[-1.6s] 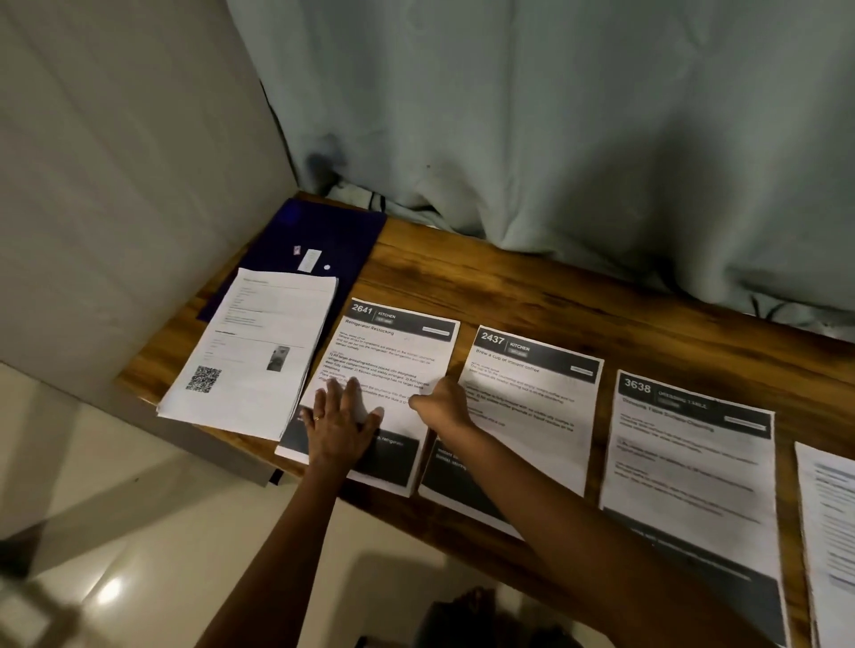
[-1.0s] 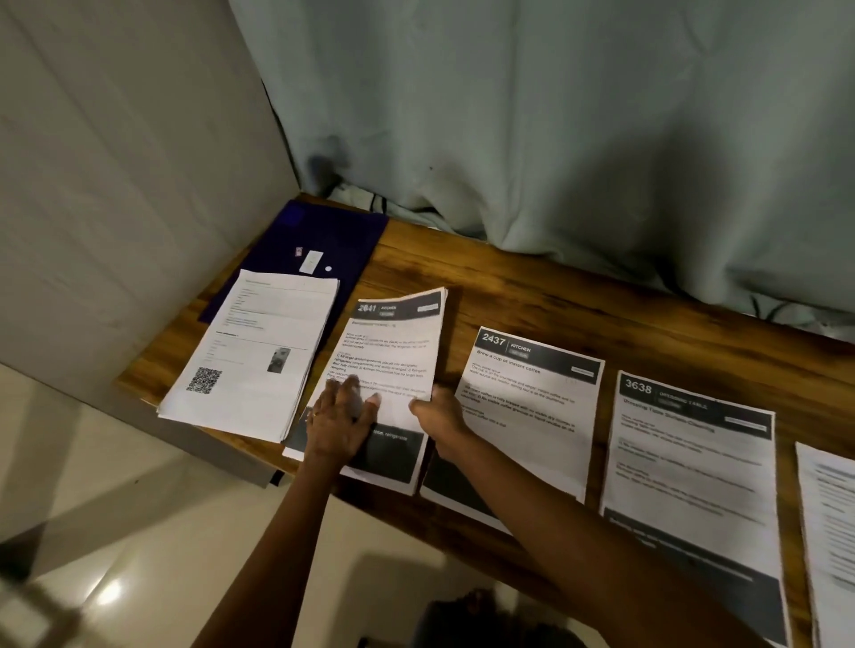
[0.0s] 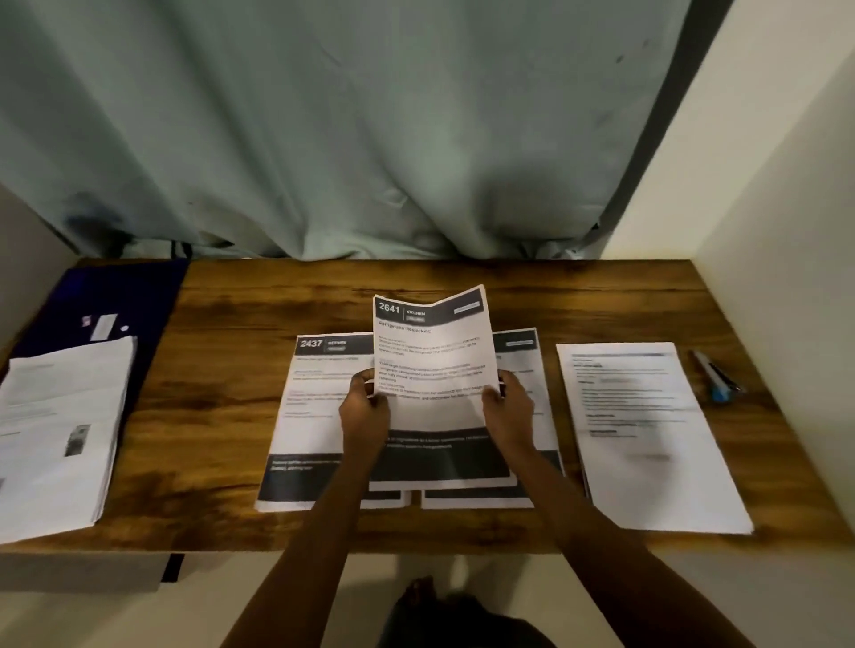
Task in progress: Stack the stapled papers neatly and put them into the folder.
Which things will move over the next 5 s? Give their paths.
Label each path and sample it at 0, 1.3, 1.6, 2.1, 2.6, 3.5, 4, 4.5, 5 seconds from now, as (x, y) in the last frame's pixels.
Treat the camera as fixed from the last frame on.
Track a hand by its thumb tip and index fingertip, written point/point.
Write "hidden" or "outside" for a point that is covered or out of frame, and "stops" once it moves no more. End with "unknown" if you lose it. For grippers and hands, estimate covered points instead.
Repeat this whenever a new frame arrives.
stapled papers headed 2641: (436, 387) (637, 437) (638, 438) (658, 398) (503, 349) (258, 382) (179, 404) (99, 426) (92, 438)
white stapled papers with QR code: (48, 436) (48, 436) (48, 436) (48, 436) (48, 436) (48, 436) (32, 441) (24, 420) (28, 416)
left hand: (386, 389)/(373, 376) (608, 443)/(589, 410) (614, 439)/(599, 411) (623, 404)/(603, 389) (456, 353)/(446, 340) (117, 391)/(116, 399) outside (12, 440)/outside (29, 439)/outside
right hand: (485, 386)/(491, 373) (692, 433)/(717, 428) (680, 435)/(702, 433) (712, 379)/(714, 369) (552, 349)/(552, 336) (298, 374)/(308, 354) unknown

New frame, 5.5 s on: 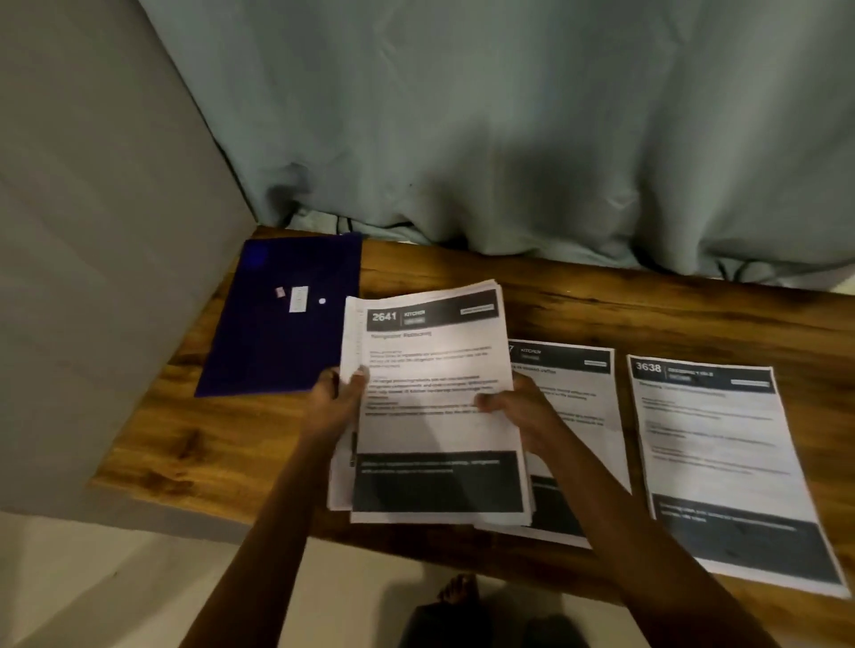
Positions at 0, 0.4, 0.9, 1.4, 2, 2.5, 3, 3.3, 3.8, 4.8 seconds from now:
stapled papers headed 2641: (436, 402) (536, 425) (551, 444) (554, 444) (716, 455) (697, 463) (649, 439) (656, 319) (621, 324) (579, 405)
white stapled papers with QR code: (350, 361) (455, 367) hidden hidden hidden hidden hidden hidden hidden hidden
left hand: (365, 370)/(357, 376) (471, 393)/(458, 384) (517, 411)/(463, 386) (516, 401)/(506, 390) (678, 419)/(679, 413) (663, 415)/(647, 414) (604, 382)/(599, 387) (606, 275)/(593, 266) (579, 299)/(562, 290) (540, 363)/(522, 358)
right hand: (474, 403)/(477, 378) (582, 424)/(587, 407) (584, 432)/(607, 423) (610, 418)/(614, 415) (794, 434)/(789, 429) (765, 449)/(780, 436) (720, 412)/(721, 404) (738, 321)/(752, 307) (693, 326)/(706, 304) (639, 392)/(647, 389)

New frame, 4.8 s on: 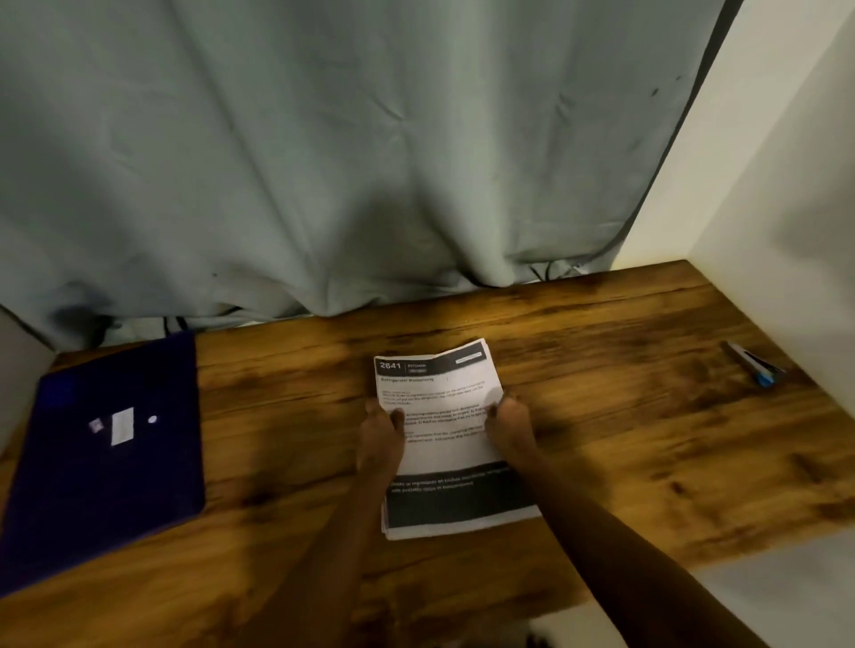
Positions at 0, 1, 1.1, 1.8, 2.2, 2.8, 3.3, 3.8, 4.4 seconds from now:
purple plastic folder: (106, 448) (106, 448) (106, 448) (106, 448) (106, 448) (106, 448) (106, 448) (106, 448) (140, 448)
left hand: (397, 409)/(383, 409) (431, 455)/(416, 417) (433, 458)/(416, 417) (426, 396)/(409, 362) (425, 396)/(411, 364) (431, 373)/(415, 348) (410, 413)/(378, 386) (370, 412)/(331, 384) (215, 493)/(164, 488)
right hand: (489, 405)/(497, 399) (455, 444)/(464, 408) (473, 437)/(484, 404) (429, 395)/(437, 361) (460, 376)/(483, 348) (454, 361)/(461, 346) (506, 404)/(514, 405) (473, 401)/(502, 381) (289, 465)/(296, 431)

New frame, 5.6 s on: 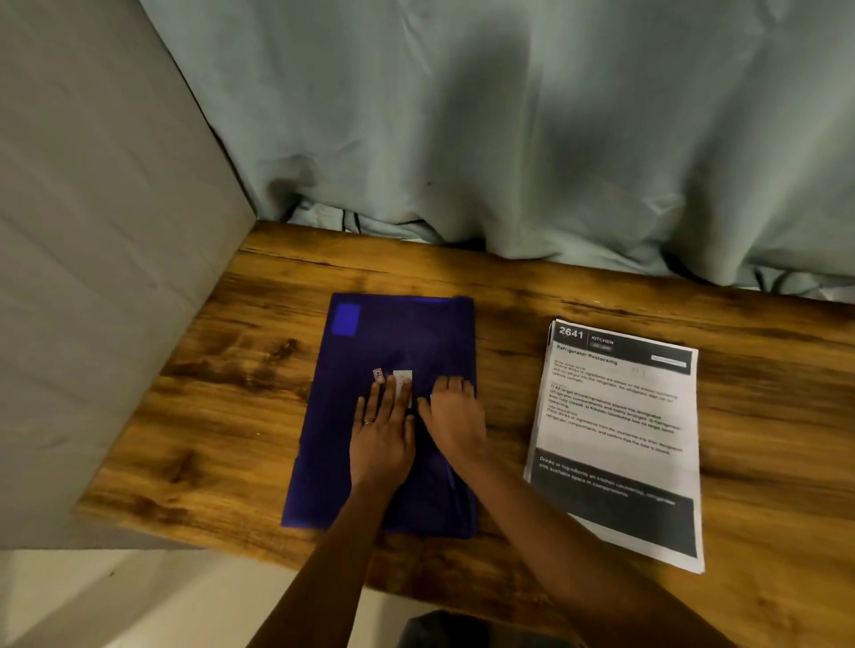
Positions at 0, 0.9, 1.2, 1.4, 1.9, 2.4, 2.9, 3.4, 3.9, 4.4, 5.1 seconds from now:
stapled papers headed 2641: (617, 430) (617, 430) (617, 430) (617, 430) (612, 430) (608, 428) (627, 416) (590, 383) (586, 383) (548, 378) (479, 410)
left hand: (407, 415)/(400, 380) (445, 415)/(421, 373) (509, 447)/(500, 403) (523, 451)/(501, 408) (538, 458)/(524, 411) (546, 465)/(521, 410) (519, 427)/(522, 410) (506, 458)/(464, 391) (454, 429)/(433, 385) (443, 417)/(429, 378) (455, 409)/(434, 370)
right hand: (424, 395)/(443, 379) (517, 398)/(527, 401) (534, 402)/(543, 399) (622, 421)/(652, 417) (637, 450)/(707, 452) (623, 448)/(670, 447) (678, 424)/(678, 413) (637, 398)/(648, 386) (633, 397)/(645, 385) (594, 388)/(601, 380) (524, 407)/(533, 402)

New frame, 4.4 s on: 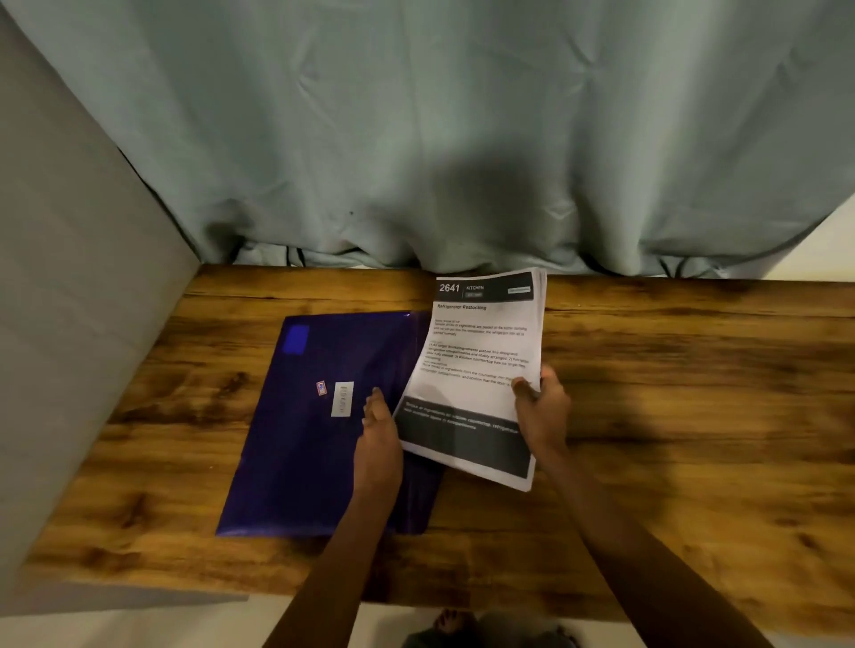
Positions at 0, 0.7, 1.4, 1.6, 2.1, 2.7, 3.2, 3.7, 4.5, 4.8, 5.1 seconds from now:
stapled papers headed 2641: (478, 374) (422, 413) (362, 412) (346, 409) stops
purple plastic folder: (330, 415) (329, 413) (345, 412) (347, 412) (347, 415) (350, 418) (351, 420) (351, 419) (351, 420) (351, 404) (351, 404)
left hand: (386, 424)/(370, 389) (395, 413)/(373, 380) (405, 418)/(388, 378) (404, 418)/(393, 382) (411, 422)/(396, 388) (400, 456)/(389, 425) (388, 438)/(375, 412) (388, 441)/(375, 409) (388, 441)/(375, 415) (395, 453)/(382, 420) (391, 447)/(375, 420)
right hand: (517, 377)/(524, 369) (461, 404)/(469, 398) (432, 403)/(424, 390) (422, 382)/(403, 385) (428, 370)/(402, 385) (461, 408)/(476, 392) (390, 428)/(406, 388) (392, 430)/(399, 413) (392, 427)/(393, 393) (404, 436)/(404, 397) (398, 441)/(411, 400)

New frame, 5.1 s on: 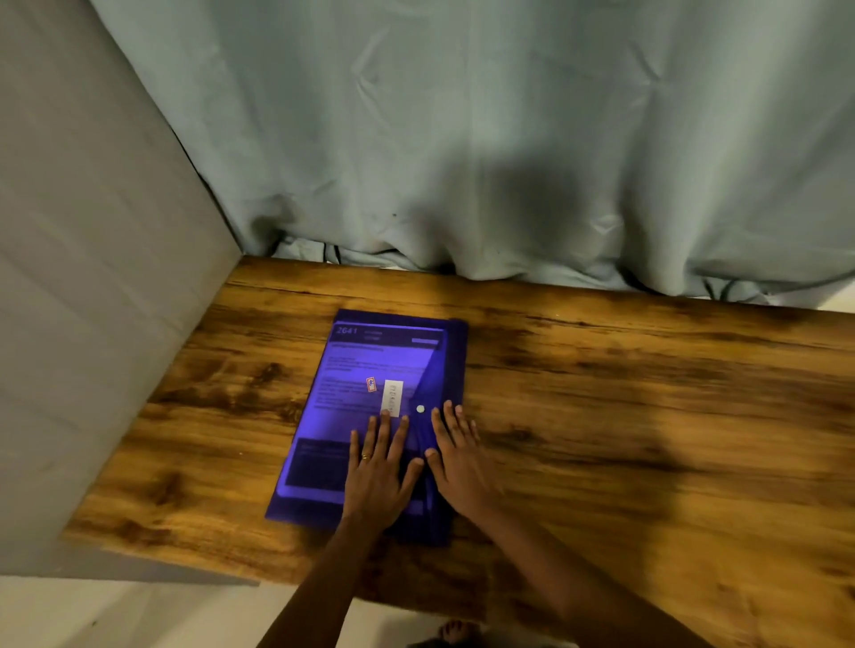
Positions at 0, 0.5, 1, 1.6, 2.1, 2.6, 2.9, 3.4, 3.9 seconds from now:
small blue and silver stapler: hidden hidden outside outside outside outside outside (734, 435) (547, 409)
left hand: (417, 451)/(401, 422) (421, 439)/(402, 402) (549, 440)/(532, 400) (748, 502)/(703, 461) (748, 492)/(714, 455) (734, 482)/(704, 445) (734, 486)/(705, 450) (643, 456)/(624, 423) (480, 441)/(458, 408)
right hand: (425, 446)/(440, 406) (433, 432)/(440, 393) (558, 440)/(578, 396) outside outside outside outside (729, 456)/(758, 426) (539, 428)/(564, 394)

